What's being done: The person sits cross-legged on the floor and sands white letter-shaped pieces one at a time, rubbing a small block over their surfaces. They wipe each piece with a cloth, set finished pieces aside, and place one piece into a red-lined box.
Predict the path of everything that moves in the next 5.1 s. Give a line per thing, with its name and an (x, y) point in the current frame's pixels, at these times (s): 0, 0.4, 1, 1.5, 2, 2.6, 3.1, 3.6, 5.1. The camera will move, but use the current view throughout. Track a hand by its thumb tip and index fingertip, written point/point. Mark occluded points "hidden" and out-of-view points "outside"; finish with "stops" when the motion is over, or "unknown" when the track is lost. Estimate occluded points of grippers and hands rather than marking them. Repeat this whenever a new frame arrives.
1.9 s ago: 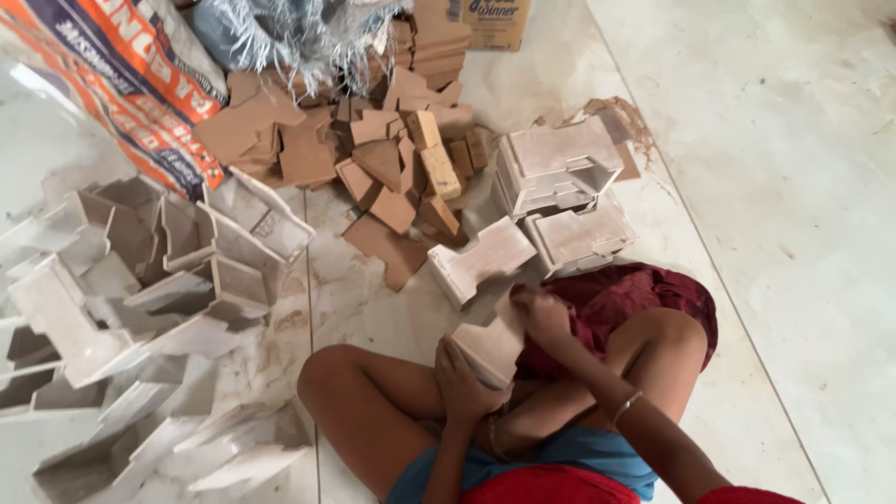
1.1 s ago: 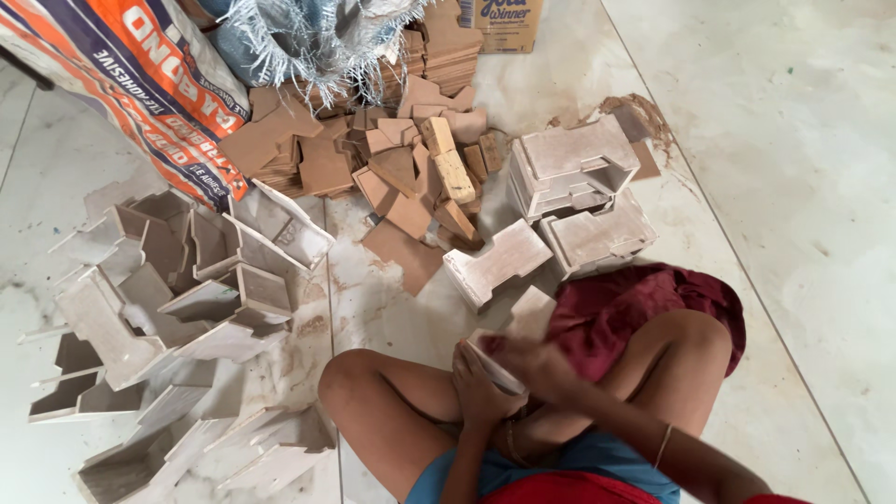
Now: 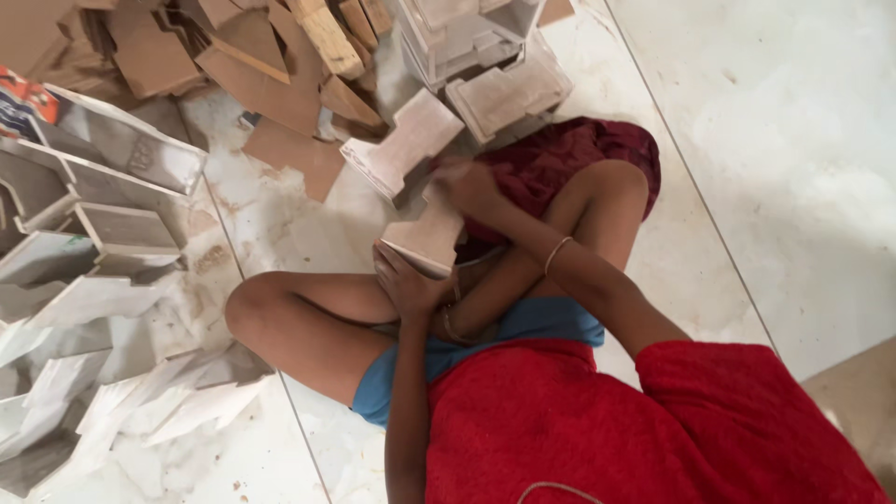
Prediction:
white notched U-shaped piece: (427, 231) (431, 216) (439, 217) (442, 199) (433, 194) (443, 265) (449, 271) (456, 259) (448, 254)
maroon cloth: (553, 161) (553, 161) (553, 161) (553, 161) (576, 156) (569, 175) (575, 170) stops
small dark red sanding block: (441, 171) (456, 152) (455, 157) (440, 197) hidden hidden (439, 258) (440, 258) (439, 232)
left hand: (451, 266)/(373, 239) (454, 256)/(376, 228) (467, 255)/(390, 227) (459, 244)/(384, 220) (417, 215)/(393, 217) (395, 301)/(457, 291) (471, 345)/(387, 329) (491, 307)/(446, 279) (481, 297)/(415, 256)
right hand: (429, 181)/(424, 176) (448, 167)/(443, 163) (452, 167)/(447, 159) (455, 211)/(438, 198) (505, 166)/(492, 149) (628, 125)/(637, 113) (461, 279)/(440, 267) (473, 258)/(451, 250) (452, 246)/(440, 236)

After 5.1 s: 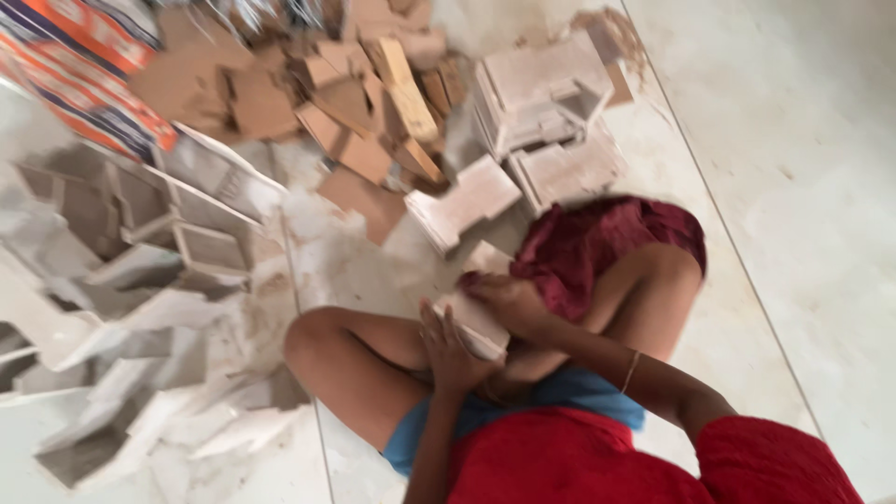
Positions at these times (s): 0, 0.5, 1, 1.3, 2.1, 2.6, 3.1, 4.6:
white notched U-shaped piece: (476, 305) (476, 299) (482, 294) (489, 283) (488, 291) (485, 291) (487, 298) (473, 315)
small dark red sanding block: (469, 283) (489, 267) (497, 250) (476, 281) (513, 232) (506, 231) (493, 256) (480, 266)
left hand: (505, 351)/(444, 304) (506, 347)/(446, 300) (508, 334)/(458, 292) (508, 332)/(462, 293) (513, 329)/(470, 298) (510, 332)/(467, 301) (512, 338)/(468, 306) (500, 356)/(449, 321)
right hand: (480, 298)/(470, 287) (494, 286)/(484, 268) (492, 264)/(492, 257) (478, 296)/(477, 289) (509, 230)/(505, 222) (501, 233)/(495, 223) (493, 273)/(489, 264) (482, 277)/(476, 271)

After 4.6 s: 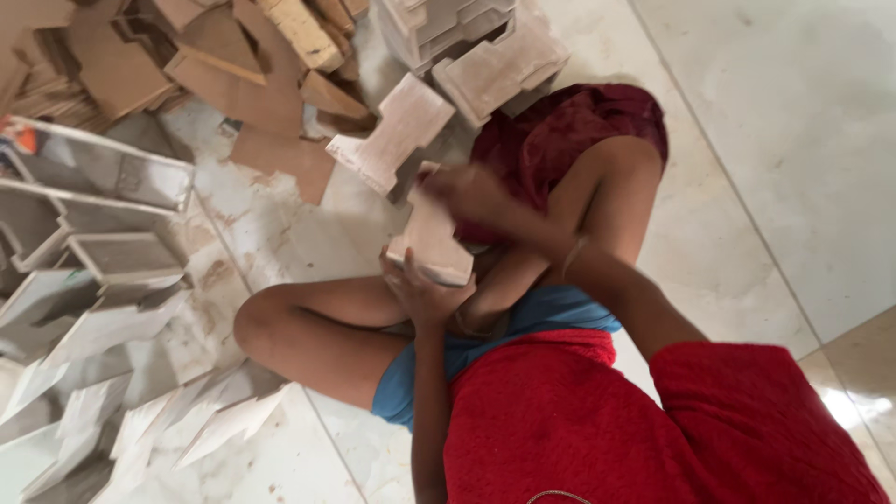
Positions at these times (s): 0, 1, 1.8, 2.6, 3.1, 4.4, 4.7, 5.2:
white notched U-shaped piece: (431, 235) (440, 231) (443, 230) (439, 221) (429, 220) (460, 188) (507, 206) (540, 138)
white notched U-shaped piece: (392, 133) (392, 133) (392, 133) (392, 133) (392, 133) (392, 133) (381, 121) (306, 151)
small dark red sanding block: (427, 182) (421, 217) (427, 198) (444, 219) hidden (442, 238) (442, 238) hidden
left hand: (468, 270)/(405, 247) (472, 277)/(414, 249) (476, 272)/(395, 248) (473, 273)/(395, 246) (478, 258)/(399, 242) (399, 203)/(314, 142) (391, 199)/(324, 136) (279, 240)/(230, 169)
right hand: (432, 193)/(425, 188) (438, 230)/(423, 222) (432, 206)/(421, 197) (454, 245)/(454, 235) (463, 258)/(495, 193) (483, 247)/(531, 177) (572, 217)/(577, 163) (640, 168)/(635, 60)

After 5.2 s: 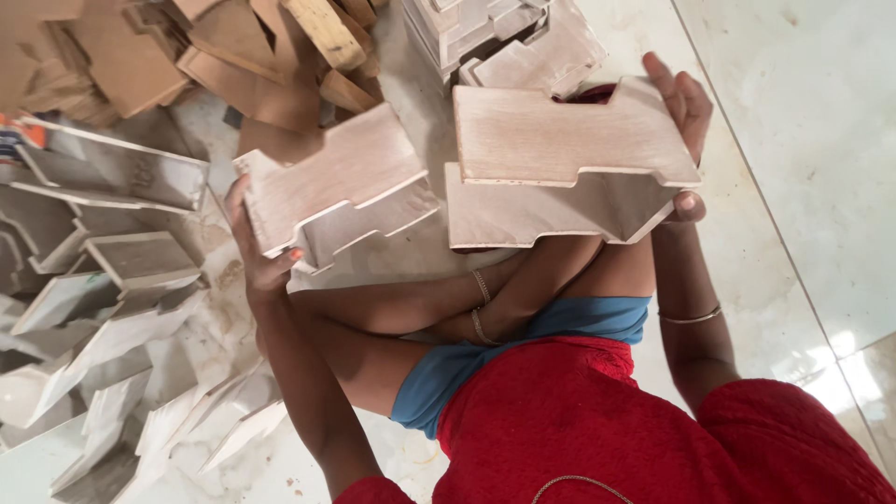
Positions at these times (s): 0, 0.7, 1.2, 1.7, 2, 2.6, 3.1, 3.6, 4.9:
white notched U-shaped piece: (571, 157) (452, 158) (432, 160) (429, 183) (432, 190) (452, 202) (445, 219) (446, 226) (550, 43)
white notched U-shaped piece: (336, 189) (410, 192) (397, 195) (386, 198) (386, 206) (389, 237) (402, 245) (418, 252) (533, 55)
left hand: (298, 251)/(247, 175) (347, 261)/(277, 126) (338, 279)/(273, 146) (338, 293)/(310, 159) (344, 238)/(315, 171) (336, 297)/(236, 190) (352, 286)/(269, 220) (343, 327)/(325, 339) (498, 48)/(453, 61)
right hand: (678, 197)/(679, 79) (553, 128)/(595, 14) (573, 128)/(518, 63) (515, 184)/(514, 71) (521, 198)/(523, 58) (548, 202)/(541, 77) (585, 226)/(536, 150) (600, 233)/(569, 162) outside

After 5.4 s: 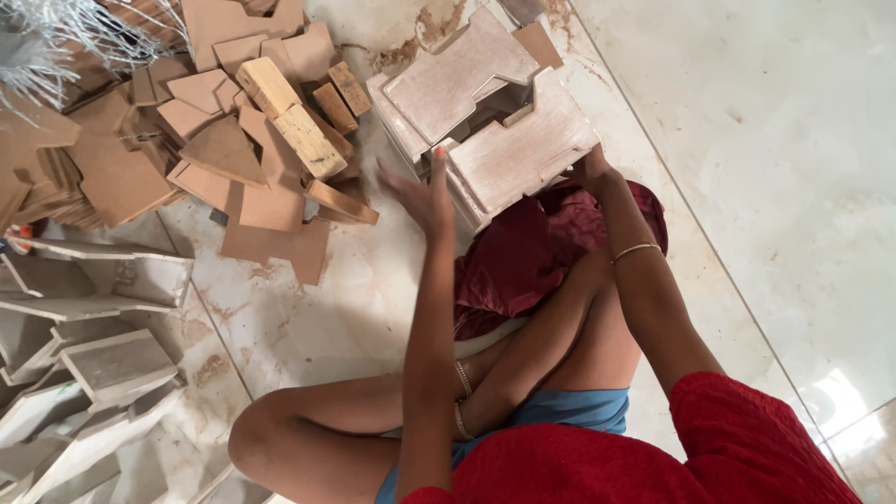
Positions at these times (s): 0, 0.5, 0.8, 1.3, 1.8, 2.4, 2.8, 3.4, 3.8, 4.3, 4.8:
white notched U-shaped piece: (521, 151) (527, 165) (532, 170) (523, 174) (523, 174) (523, 174) (523, 174) (516, 171) (514, 163) (507, 156) (507, 156)
white notched U-shaped piece: (507, 161) (512, 175) (517, 179) (509, 183) (509, 183) (509, 183) (509, 183) (499, 181) (498, 172) stops
maroon cloth: (532, 249) (532, 249) (532, 249) (532, 249) (532, 249) (532, 249) (532, 249) (532, 249) (532, 249) (550, 244) (517, 316)
left hand: (441, 149)/(375, 155) (443, 127)/(379, 93) (475, 150)/(406, 92) (468, 139)/(400, 79) (493, 128)/(437, 90) (464, 126)/(471, 163) (412, 126)/(363, 118) (407, 125)/(372, 117) (395, 118)/(372, 114) (528, 292)/(482, 245) (527, 257)/(496, 219)
right hand: (580, 115)/(548, 122) (573, 139)/(555, 145) (580, 133)/(568, 126) (551, 109)/(567, 59) (495, 125)/(501, 71) (557, 78)/(549, 129) (556, 87)/(559, 81) (557, 105)/(531, 117) (561, 105)/(539, 107) (533, 219)/(518, 211) (449, 258)/(416, 246)

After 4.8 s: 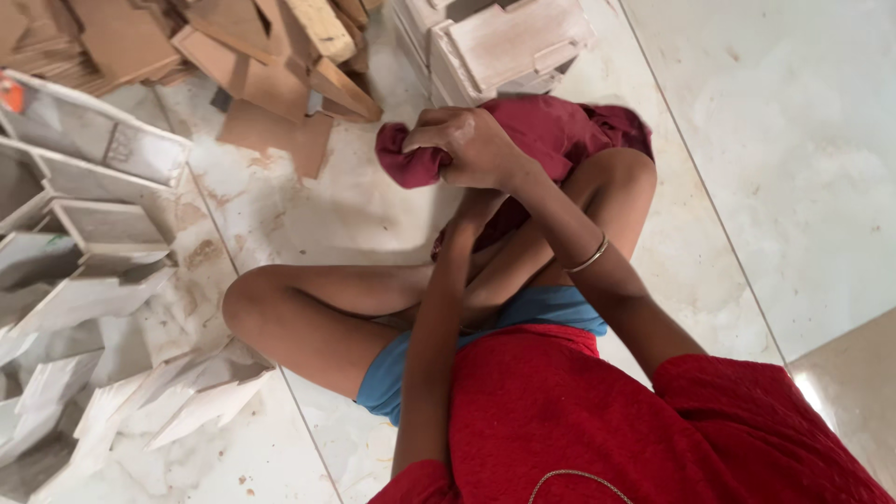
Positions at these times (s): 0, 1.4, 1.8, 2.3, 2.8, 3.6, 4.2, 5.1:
white notched U-shaped piece: hidden (149, 312) (277, 170) (336, 164) (369, 165) (404, 142) (387, 129) (360, 199)
maroon cloth: (518, 140) (526, 160) stops
left hand: (520, 191)/(493, 154) (125, 331)/(104, 349) (218, 174)/(201, 172) (270, 175)/(261, 176) (349, 163)/(326, 158) (389, 140)/(356, 133) (385, 137)/(344, 123) (335, 218)/(309, 218)
right hand: (446, 169)/(415, 150) (467, 190)/(460, 158) (467, 192)/(460, 158) (460, 187)/(463, 148) (411, 172)/(402, 128) (413, 153)/(410, 147) (404, 157)/(394, 142) (479, 190)/(455, 166)

